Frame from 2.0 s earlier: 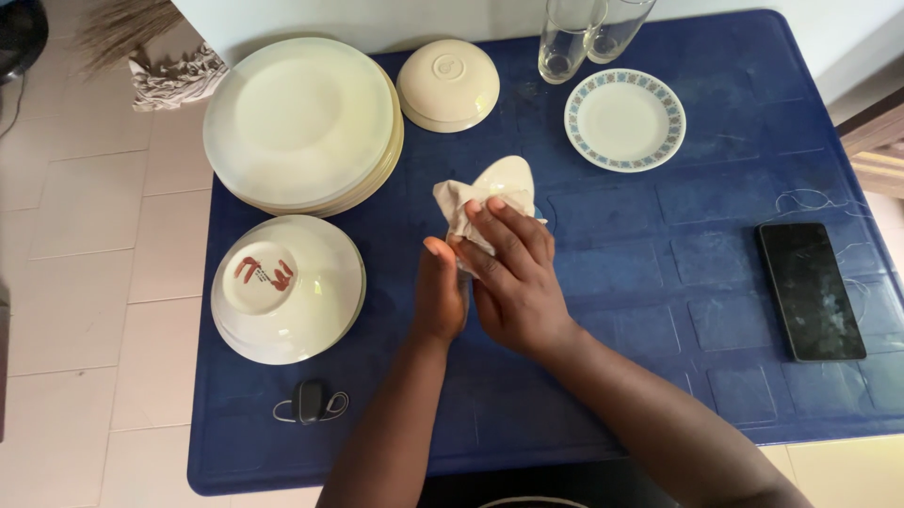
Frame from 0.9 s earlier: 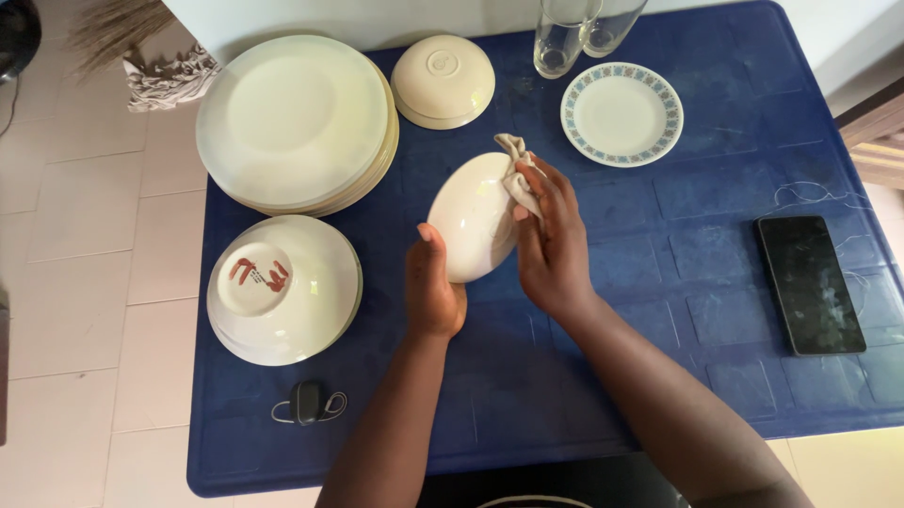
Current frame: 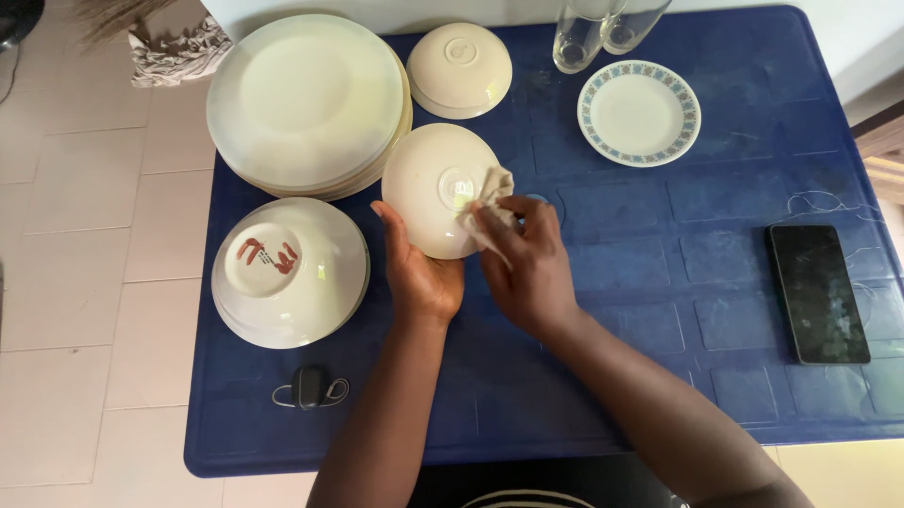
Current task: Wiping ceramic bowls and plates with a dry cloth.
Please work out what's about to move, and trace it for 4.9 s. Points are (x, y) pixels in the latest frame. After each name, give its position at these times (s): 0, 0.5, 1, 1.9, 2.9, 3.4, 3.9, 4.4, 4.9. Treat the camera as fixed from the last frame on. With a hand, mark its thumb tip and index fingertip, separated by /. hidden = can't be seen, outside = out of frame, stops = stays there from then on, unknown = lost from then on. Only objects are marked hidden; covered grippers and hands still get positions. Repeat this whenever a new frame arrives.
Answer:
small white saucer with blue floral pattern: (442, 190) (464, 191) (481, 201) (475, 198) (471, 197) (511, 212) (522, 239) (532, 257) (535, 256)
white wiping cloth: (490, 207) (472, 227) (498, 203) (522, 192) (478, 207) (488, 195) (515, 209) (536, 237) (571, 213)
left hand: (373, 206)/(414, 174) (413, 209)/(445, 186) (439, 209)/(470, 187) (426, 205)/(461, 181) (415, 205)/(462, 190) (445, 215)/(507, 249) (523, 240)/(518, 281) (544, 261)/(515, 299) (517, 252)/(504, 298)
right hand: (489, 236)/(474, 210) (467, 258)/(451, 234) (498, 231)/(483, 201) (506, 216)/(512, 179) (465, 253)/(458, 218) (474, 252)/(456, 220) (524, 226)/(509, 192) (553, 217)/(534, 211) (590, 193)/(560, 193)

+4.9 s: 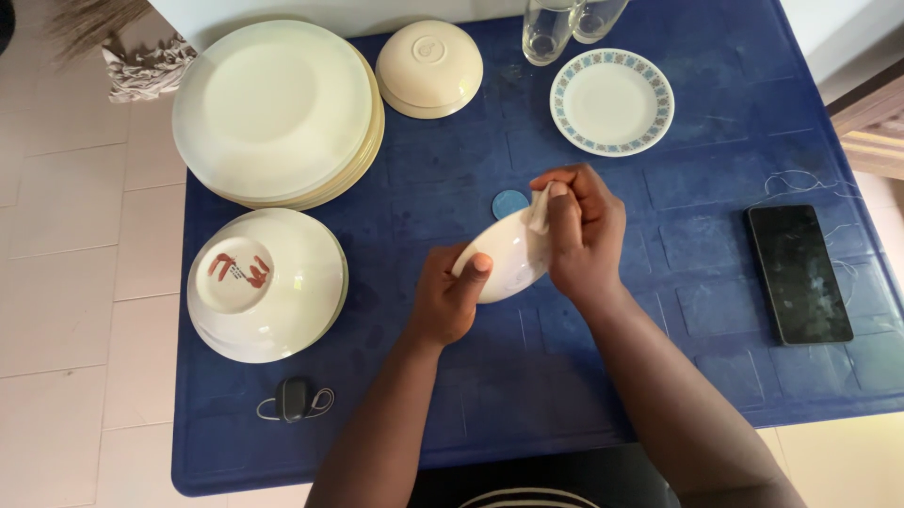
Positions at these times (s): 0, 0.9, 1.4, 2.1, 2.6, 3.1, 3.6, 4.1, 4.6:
small white saucer with blue floral pattern: (510, 254) (426, 211) (429, 209) (463, 187) (461, 190) (440, 202) (419, 203) (432, 207) (489, 231)
white wiping cloth: (542, 209) (489, 251) (481, 267) (509, 240) (502, 248) (457, 248) (435, 258) (473, 234) (508, 199)
left hand: (490, 251)/(482, 297) (341, 223)/(381, 193) (340, 215)/(372, 194) (419, 210)/(439, 212) (409, 206)/(445, 192) (383, 223)/(434, 185) (345, 219)/(400, 172) (350, 216)/(406, 175) (425, 218)/(481, 197)
right hand: (560, 188)/(531, 190) (504, 210)/(478, 201) (492, 229)/(472, 214) (486, 226)/(492, 215) (469, 238)/(486, 234) (447, 264)/(454, 245) (437, 277)/(421, 253) (489, 252)/(461, 235) (513, 215)/(511, 177)

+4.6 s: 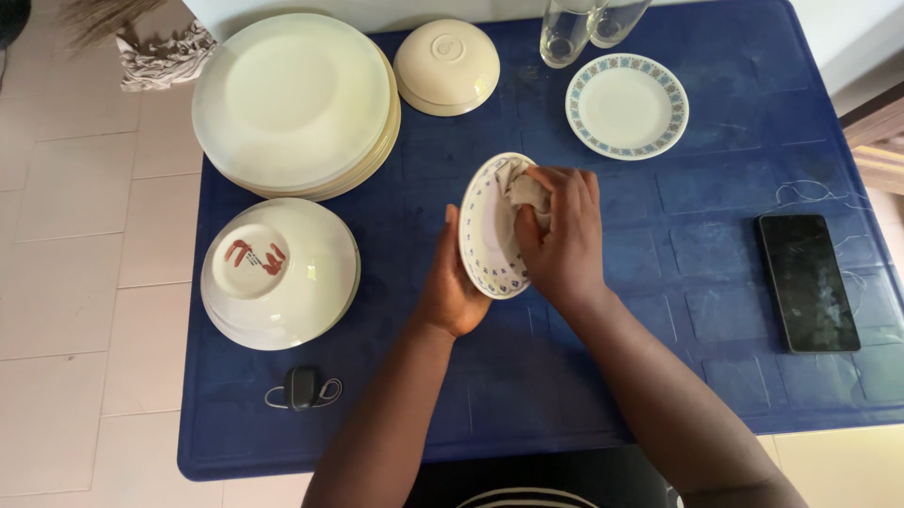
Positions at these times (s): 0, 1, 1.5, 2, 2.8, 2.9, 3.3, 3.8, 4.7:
small white saucer with blue floral pattern: (503, 226) (491, 214) (512, 231) (489, 221) (468, 208) (476, 210) (481, 212) (488, 216) (471, 211)
white wiping cloth: (524, 193) (444, 263) (491, 229) (497, 202) (455, 247) (454, 249) (471, 228) (483, 213) (481, 243)
left hand: (439, 209)/(495, 191) (420, 210)/(480, 186) (445, 207)/(506, 196) (426, 206)/(482, 186) (387, 205)/(458, 176) (397, 201)/(467, 177) (408, 203)/(476, 181) (422, 212)/(484, 185) (397, 211)/(458, 178)
right hand: (529, 210)/(529, 171) (479, 273)/(436, 251) (500, 234)/(481, 205) (513, 218)/(500, 182) (475, 266)/(452, 235) (473, 264)/(448, 234) (489, 247)/(468, 210) (502, 233)/(482, 196) (495, 251)/(464, 234)

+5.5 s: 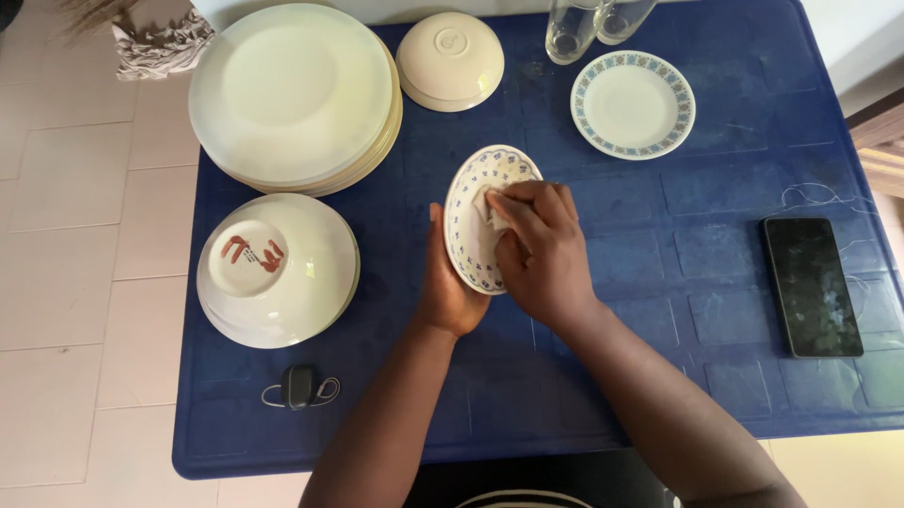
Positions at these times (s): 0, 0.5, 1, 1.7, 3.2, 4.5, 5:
small white saucer with blue floral pattern: (494, 219) (488, 215) (515, 229) (512, 239) (476, 207) (506, 225) (473, 210)
white wiping cloth: (494, 210) (476, 211) (448, 219) (531, 192) (449, 256) (489, 214) (449, 252)
left hand: (422, 211)/(487, 185) (414, 191)/(479, 178) (431, 207)/(491, 191) (454, 215)/(514, 202) (409, 211)/(464, 183) (444, 206)/(508, 193) (491, 267)/(419, 209)
right hand: (513, 227)/(489, 195) (481, 274)/(445, 222) (474, 270)/(439, 227) (531, 205)/(544, 145) (451, 276)/(442, 259) (489, 240)/(485, 200) (458, 281)/(439, 257)

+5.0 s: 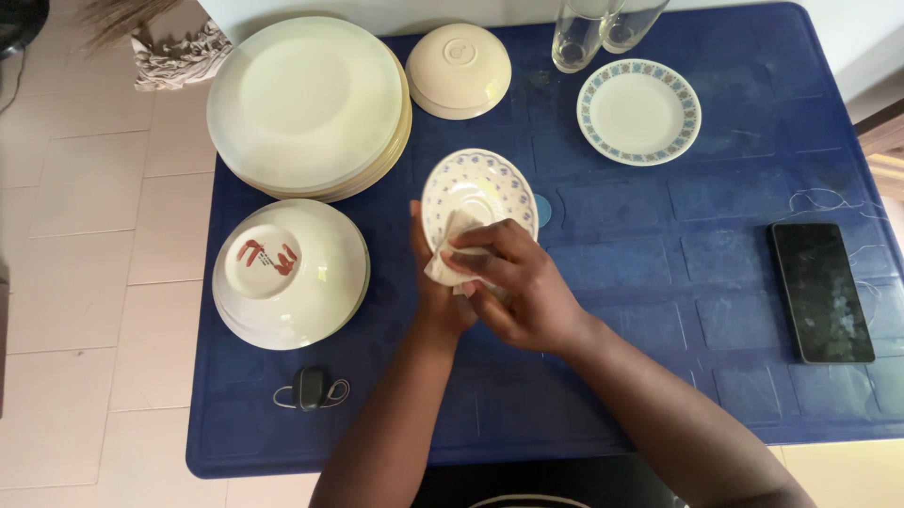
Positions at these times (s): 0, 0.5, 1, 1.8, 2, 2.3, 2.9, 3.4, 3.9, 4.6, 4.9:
small white saucer with blue floral pattern: (479, 214) (451, 210) (472, 215) (508, 231) (507, 229) (525, 238) (524, 244) (483, 216) (473, 212) (431, 202) (428, 203)
white wiping cloth: (455, 255) (480, 248) (512, 205) (495, 244) (483, 258) (491, 255) (544, 209) (492, 241) (472, 270) (495, 245) (539, 200)
left hand: (497, 271)/(426, 214) (372, 206)/(435, 174) (402, 211)/(458, 180) (436, 214)/(504, 197) (437, 212)/(506, 199) (459, 214)/(523, 210) (460, 218)/(519, 206) (408, 211)/(470, 183) (392, 210)/(450, 185) (351, 212)/(399, 173) (346, 211)/(394, 168)
right hand: (463, 284)/(445, 260) (490, 274)/(461, 265) (517, 237)/(497, 215) (487, 250)/(485, 231) (471, 268)/(467, 251) (482, 265)/(480, 244) (533, 209)/(540, 194) (486, 247)/(484, 228) (458, 285)/(454, 266) (482, 248)/(486, 230) (538, 196)/(538, 177)

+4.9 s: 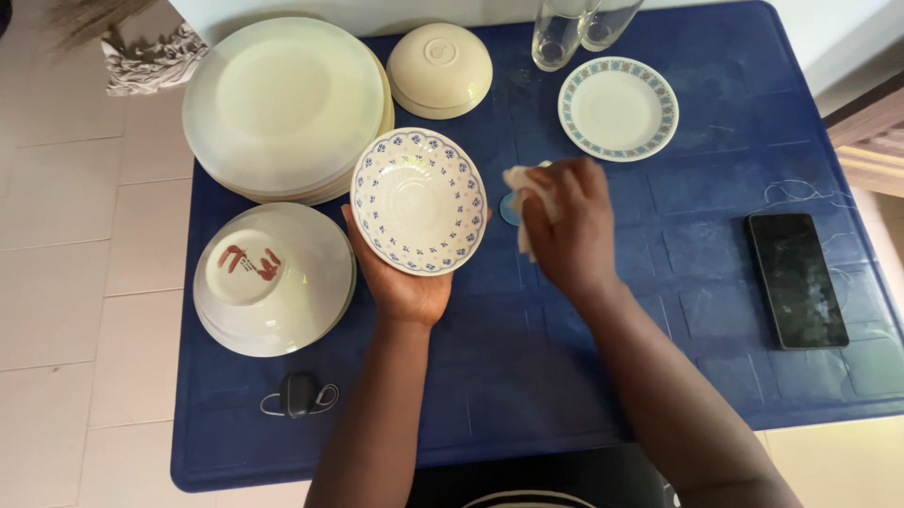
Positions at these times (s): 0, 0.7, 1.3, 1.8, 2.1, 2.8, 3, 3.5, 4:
small white saucer with blue floral pattern: (418, 202) (431, 207) (435, 210) (431, 210) (432, 209) (443, 203) (460, 183) (489, 133) (457, 85)
white wiping cloth: (528, 198) (551, 191) (576, 208) stops
left hand: (335, 211)/(382, 168) (360, 210)/(395, 172) (363, 207)/(403, 170) (363, 210)/(402, 180) (363, 211)/(404, 180) (426, 203)/(413, 175) (442, 197)/(413, 177) (447, 170)/(432, 154) (441, 123)/(412, 102)
right hand: (527, 194)/(526, 175) (556, 203)/(548, 191) (540, 208)/(511, 214) (502, 229)/(477, 232) (492, 231)/(479, 222) (462, 231)/(468, 178) (490, 189)/(485, 149) (549, 96)/(525, 78) (511, 56)/(489, 35)

